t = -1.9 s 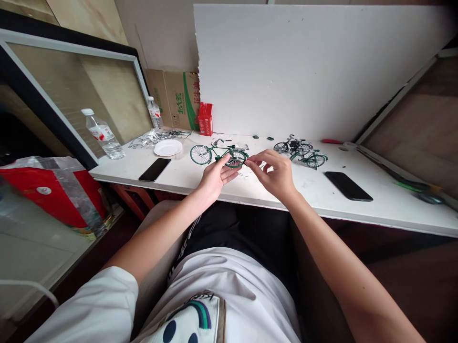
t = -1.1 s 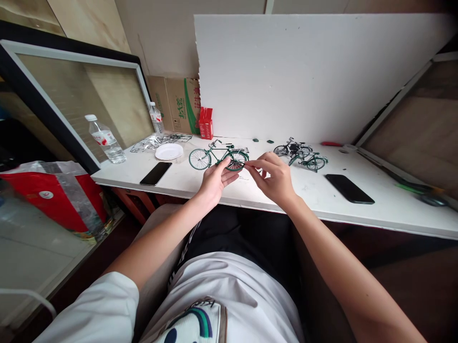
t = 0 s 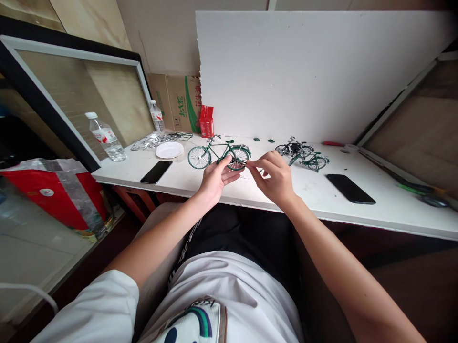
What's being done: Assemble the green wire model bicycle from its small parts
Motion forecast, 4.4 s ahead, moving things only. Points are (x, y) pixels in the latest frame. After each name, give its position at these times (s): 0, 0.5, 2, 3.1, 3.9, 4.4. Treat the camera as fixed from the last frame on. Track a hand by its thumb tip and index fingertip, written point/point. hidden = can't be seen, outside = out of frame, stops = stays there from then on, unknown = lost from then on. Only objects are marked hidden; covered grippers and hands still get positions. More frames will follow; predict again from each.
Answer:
left hand: (233, 155)/(234, 159) (234, 156)/(233, 159) (236, 156)/(235, 160) (237, 156)/(234, 158) (238, 159)/(236, 158) (242, 161)/(239, 165)
right hand: (250, 166)/(246, 166) (248, 166)/(246, 167) (250, 165)/(249, 166) (245, 163)/(252, 157) (242, 167)/(247, 162) (242, 164)/(245, 168)

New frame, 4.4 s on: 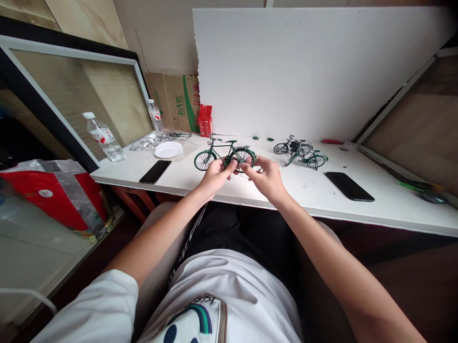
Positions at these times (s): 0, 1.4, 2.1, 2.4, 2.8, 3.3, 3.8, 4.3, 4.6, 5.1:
green model bicycle: (225, 156) (240, 165) (243, 165) (250, 157) (243, 153) (235, 166) (238, 163) (241, 164) (244, 166) hidden
left hand: (241, 160)/(238, 163) (171, 169)/(164, 166) (196, 161)/(196, 161) (228, 184)/(232, 182) (255, 176)/(249, 155) (171, 178)/(166, 171) (157, 178)/(150, 172) (143, 160)/(153, 163) (149, 156)/(160, 160) (160, 165)/(160, 158)
right hand: (241, 163)/(244, 167) (255, 163)/(255, 166) (260, 158)/(256, 169) (264, 159)/(263, 166) (249, 170)/(254, 164) (243, 173)/(249, 172) (245, 168)/(252, 169) (248, 165)/(255, 170) (249, 167)/(257, 171) unknown

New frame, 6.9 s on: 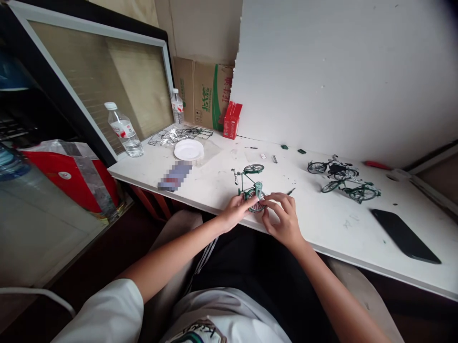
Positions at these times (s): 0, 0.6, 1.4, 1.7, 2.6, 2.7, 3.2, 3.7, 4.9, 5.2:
green model bicycle: (250, 188) (247, 185) (252, 185) (254, 185) (260, 182) (259, 182) (263, 179) (269, 183) (252, 176) (253, 176)
left hand: (260, 199)/(261, 198) (255, 198)/(257, 198) (261, 203)/(263, 198) (262, 204)/(262, 198) (265, 200)/(262, 192) (264, 200)/(262, 193) (265, 199)/(262, 191) (268, 202)/(264, 193) (259, 191)/(255, 188) (258, 190)/(255, 188)
right hand: (266, 211)/(261, 203) (260, 204)/(259, 200) (261, 206)/(258, 203) (261, 207)/(258, 205) (262, 209)/(263, 201) (263, 209)/(262, 201) (264, 202)/(263, 200) (263, 202)/(265, 203) (286, 204)/(286, 187) (278, 206)/(274, 188)

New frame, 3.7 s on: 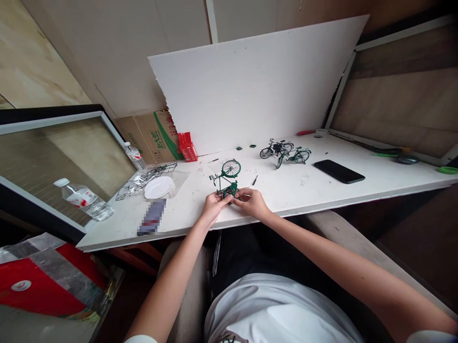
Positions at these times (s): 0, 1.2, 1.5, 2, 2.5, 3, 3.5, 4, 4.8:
green model bicycle: (228, 181) (214, 182) (214, 182) (214, 183) (215, 183) (216, 183) (217, 183) (218, 183) (214, 186)
left hand: (233, 196)/(231, 191) (224, 191)/(222, 191) stops
right hand: (231, 199)/(235, 199) (252, 191)/(244, 178) (247, 196)/(237, 183) (246, 196)/(238, 186) (253, 194)/(239, 187) (245, 190)/(240, 193) (244, 191)/(240, 190) (244, 191)/(243, 192) (245, 188)/(242, 187)

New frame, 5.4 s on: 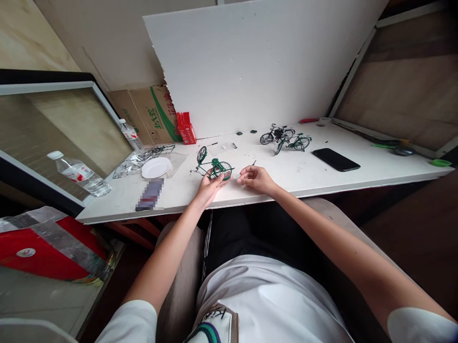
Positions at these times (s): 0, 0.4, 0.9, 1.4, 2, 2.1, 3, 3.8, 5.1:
green model bicycle: (213, 166) (215, 166) (215, 166) (217, 166) (214, 166) (216, 166) (219, 166) (222, 169) (222, 170)
left hand: (226, 175)/(221, 170) (228, 176)/(222, 169) (228, 177)/(223, 170) (233, 184)/(223, 171) (230, 181)/(221, 170) (232, 182)/(223, 170) (235, 185)/(226, 172) (236, 188)/(228, 174) (236, 188)/(229, 176)
right hand: (238, 182)/(241, 176) (237, 184)/(242, 178) (236, 185)/(241, 178) (235, 186)/(240, 180) (236, 181)/(238, 183) (236, 181)/(237, 182) (236, 183)/(236, 185) (235, 182)/(234, 179) (236, 181)/(234, 179)

